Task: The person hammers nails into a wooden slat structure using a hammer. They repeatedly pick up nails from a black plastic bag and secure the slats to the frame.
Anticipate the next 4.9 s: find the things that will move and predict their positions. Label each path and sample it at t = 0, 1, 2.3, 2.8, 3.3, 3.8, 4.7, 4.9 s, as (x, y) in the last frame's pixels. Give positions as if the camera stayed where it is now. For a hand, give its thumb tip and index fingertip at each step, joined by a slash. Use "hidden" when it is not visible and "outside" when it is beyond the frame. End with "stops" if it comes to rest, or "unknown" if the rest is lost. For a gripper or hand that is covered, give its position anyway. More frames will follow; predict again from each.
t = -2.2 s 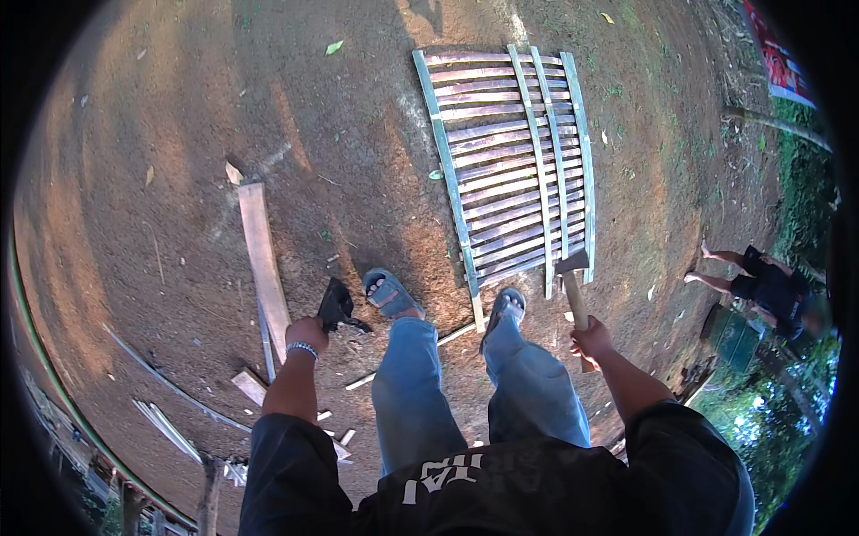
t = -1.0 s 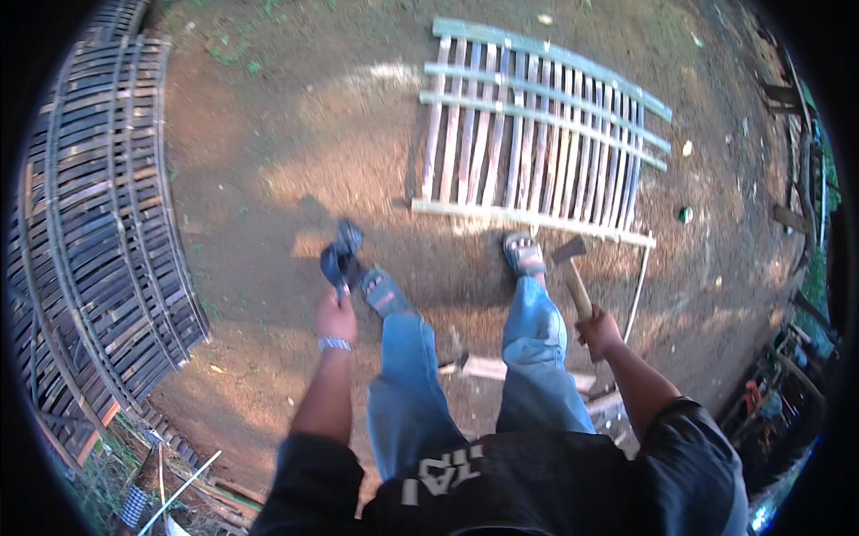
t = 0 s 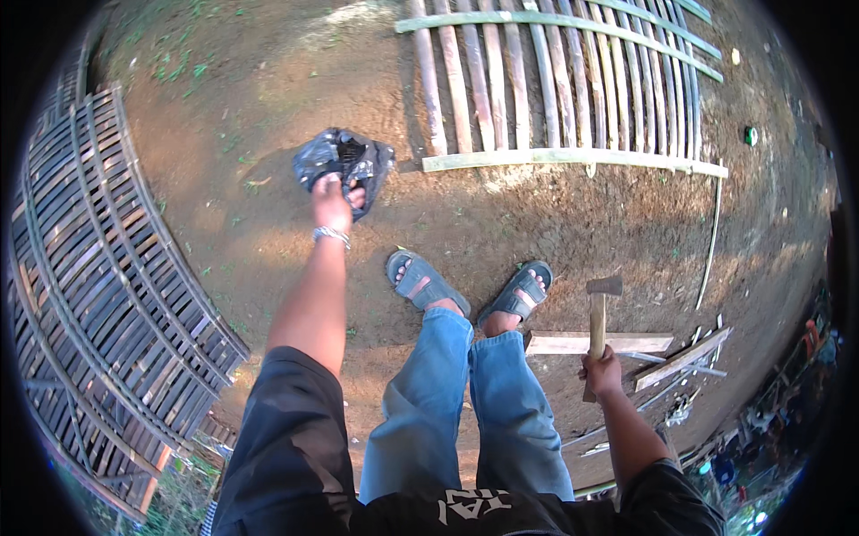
hatchet with wooden handle: (597, 322) (589, 160) (601, 167) (595, 169) (591, 170) (589, 169) (565, 170) (566, 171)
left hand: (334, 179)/(343, 174) (323, 158)/(333, 153) (509, 147)/(508, 142) (510, 146)/(509, 143) (510, 147)/(510, 141) (511, 144)/(511, 140) (515, 146)/(518, 140) (517, 148)/(520, 142)
right hand: (583, 354)/(589, 352) (579, 205)/(584, 192) (582, 204)/(587, 199) (578, 204)/(583, 195) (574, 207)/(579, 200) (573, 208)/(579, 199) (548, 203)/(553, 196) (546, 201)/(551, 194)

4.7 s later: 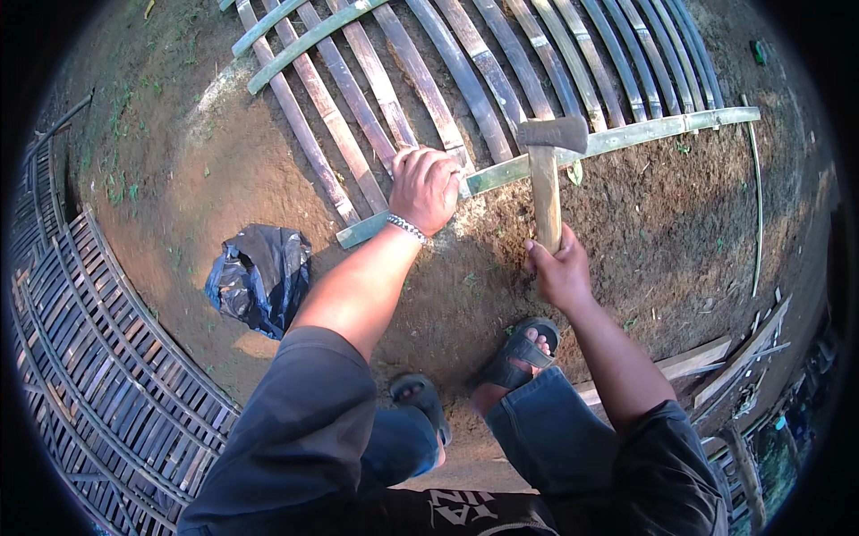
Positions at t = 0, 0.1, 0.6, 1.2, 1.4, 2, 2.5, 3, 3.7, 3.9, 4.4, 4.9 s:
hatchet with wooden handle: (545, 185) (546, 185) (530, 220) (527, 225) (516, 226) (518, 230) (517, 225) (516, 219) (527, 221) (523, 215) (513, 213) (525, 215)
left hand: (458, 176)/(457, 167) (461, 177)/(460, 169) (470, 181)/(469, 175) (466, 177)/(467, 171) (466, 176)/(466, 171) (469, 177)/(468, 172) (468, 176)/(470, 172) (470, 178)/(470, 175) (471, 177)/(471, 174) stops
right hand: (529, 241)/(538, 227) (527, 239)/(536, 224) (498, 265)/(507, 255) (501, 271)/(509, 260) (491, 277)/(500, 263) (499, 282)/(510, 268) (512, 279)/(526, 254) (523, 272)/(532, 242) stops

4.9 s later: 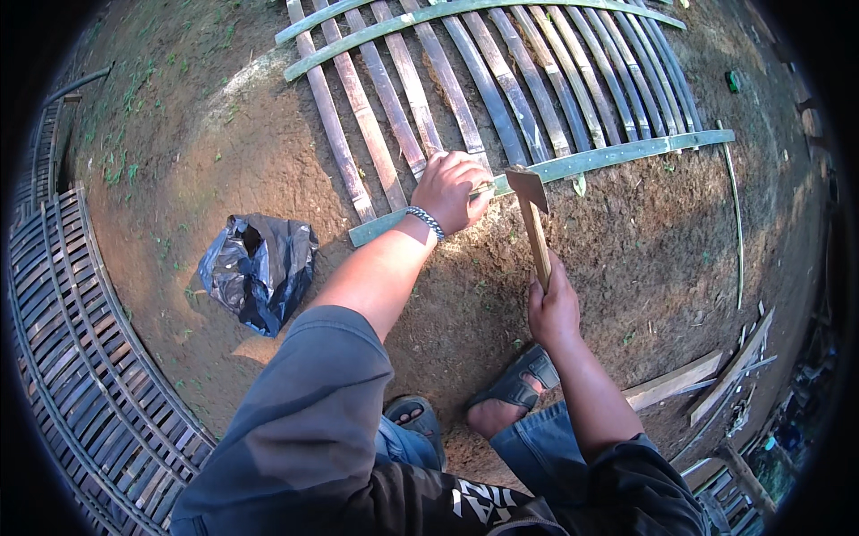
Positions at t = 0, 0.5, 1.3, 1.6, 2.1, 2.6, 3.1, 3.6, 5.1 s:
hatchet with wooden handle: (533, 225) (536, 222) (541, 232) (544, 240) (538, 223) (521, 222) (556, 268) (544, 243) (530, 214)
left hand: (482, 192)/(486, 180) (471, 173)/(477, 147) (479, 170)/(477, 148) (471, 173)/(472, 150) (475, 178)/(478, 152) (477, 175)/(478, 150) (473, 173)/(480, 153) stops
right hand: (534, 281)/(545, 249) (534, 280)/(545, 245) (532, 275)/(542, 247) (527, 273)/(536, 245) (535, 272)/(544, 244) (540, 273)/(546, 252) (575, 263)/(574, 256) (586, 195)/(584, 197) (538, 270)/(545, 245)

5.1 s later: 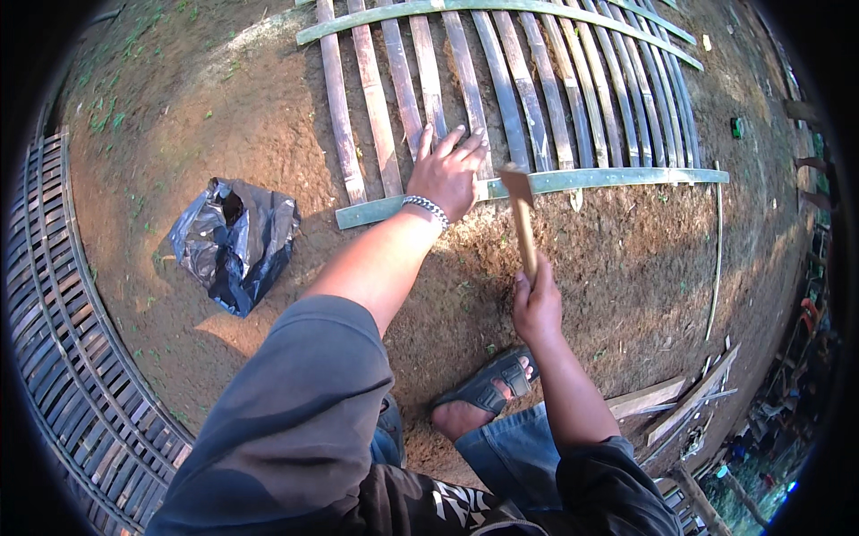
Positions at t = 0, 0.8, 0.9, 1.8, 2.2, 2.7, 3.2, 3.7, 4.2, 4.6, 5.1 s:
hatchet with wooden handle: (522, 220) (541, 224) (589, 287) (552, 223) (634, 367) (585, 352) (596, 359) (583, 355) stops
left hand: (469, 170)/(482, 146) (471, 172)/(481, 146) (469, 171)/(481, 145) (449, 159)/(465, 130) (458, 210)/(435, 152) (434, 201)/(426, 146) (433, 202)/(430, 150) (425, 211)/(422, 160) (403, 211)/(399, 171) (411, 216)/(398, 167) (428, 208)/(425, 169)
right hand: (522, 276)/(533, 252) (526, 274)/(538, 255) (527, 277)/(541, 257) (548, 282)/(559, 267) (619, 406)/(630, 395) (570, 397)/(580, 384) (575, 398)/(583, 391) (571, 398)/(579, 389) stops

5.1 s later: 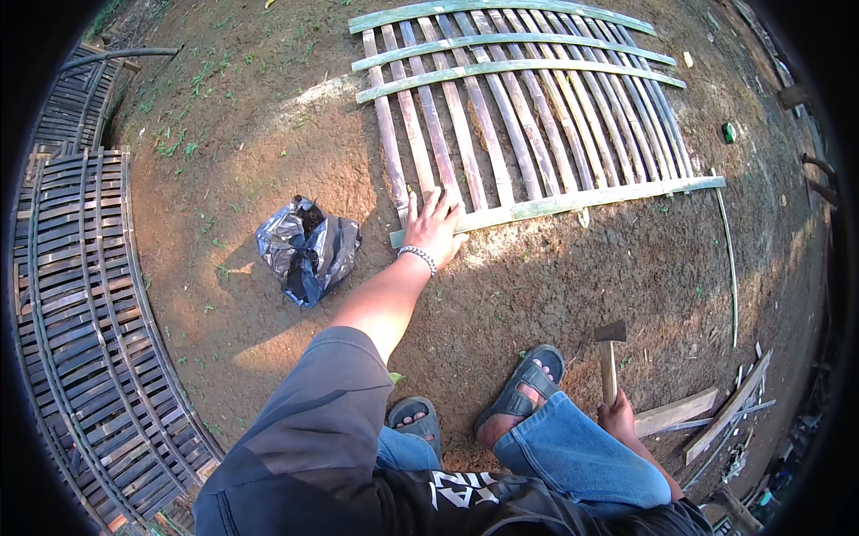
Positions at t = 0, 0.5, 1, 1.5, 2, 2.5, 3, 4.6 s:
hatchet with wooden handle: (608, 362) (607, 362) (609, 356) (603, 355) (605, 353) (602, 348) (606, 352) (517, 256)
left hand: (463, 236)/(459, 204) (466, 237)/(465, 204) (294, 244)/(296, 240) (310, 249)/(310, 244) (323, 246)/(311, 234) (306, 260)/(306, 255) (367, 212)/(366, 208) (479, 222)/(480, 218)
right hand: (599, 406)/(606, 396) (599, 405)/(608, 395) (601, 398)/(609, 383) (595, 400)/(603, 387) (595, 398)/(604, 387) (591, 394)/(601, 384) (595, 396)/(606, 383) (523, 306)/(532, 276)

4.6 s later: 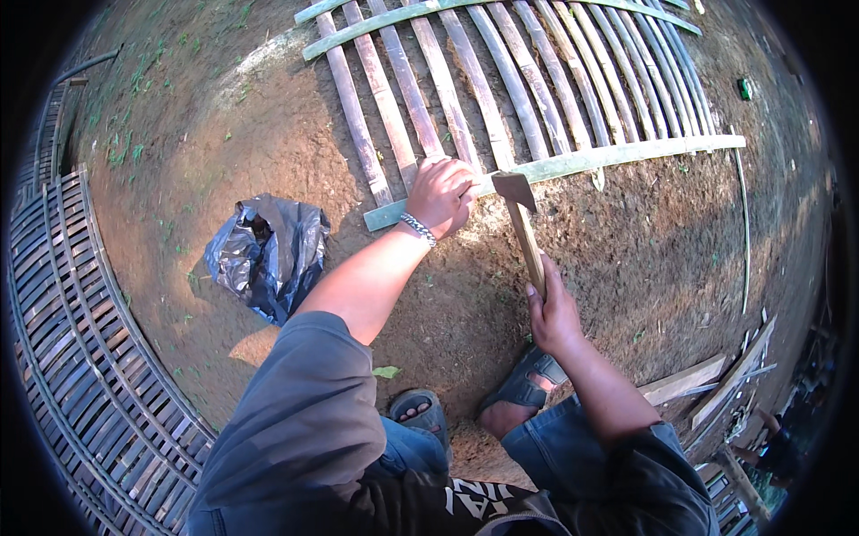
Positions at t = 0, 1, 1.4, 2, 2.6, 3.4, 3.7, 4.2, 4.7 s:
hatchet with wooden handle: (522, 228) (529, 224) (529, 214) (520, 218) (524, 213) (571, 246) (560, 245) (513, 215) (553, 218)
left hand: (474, 189)/(474, 183) (476, 189)/(474, 186) (464, 185)/(474, 175) (457, 177)/(470, 153) (462, 175)/(466, 151) (462, 177)/(469, 153) (461, 176)/(469, 151) (462, 178)/(469, 154) (454, 175)/(468, 146)
right hand: (532, 288)/(542, 252) (539, 280)/(548, 245) (540, 274)/(550, 241) (531, 280)/(539, 245) (533, 270)/(544, 239) (533, 272)/(543, 242) (532, 271)/(542, 243) (533, 271)/(538, 243) (564, 278)/(571, 249)

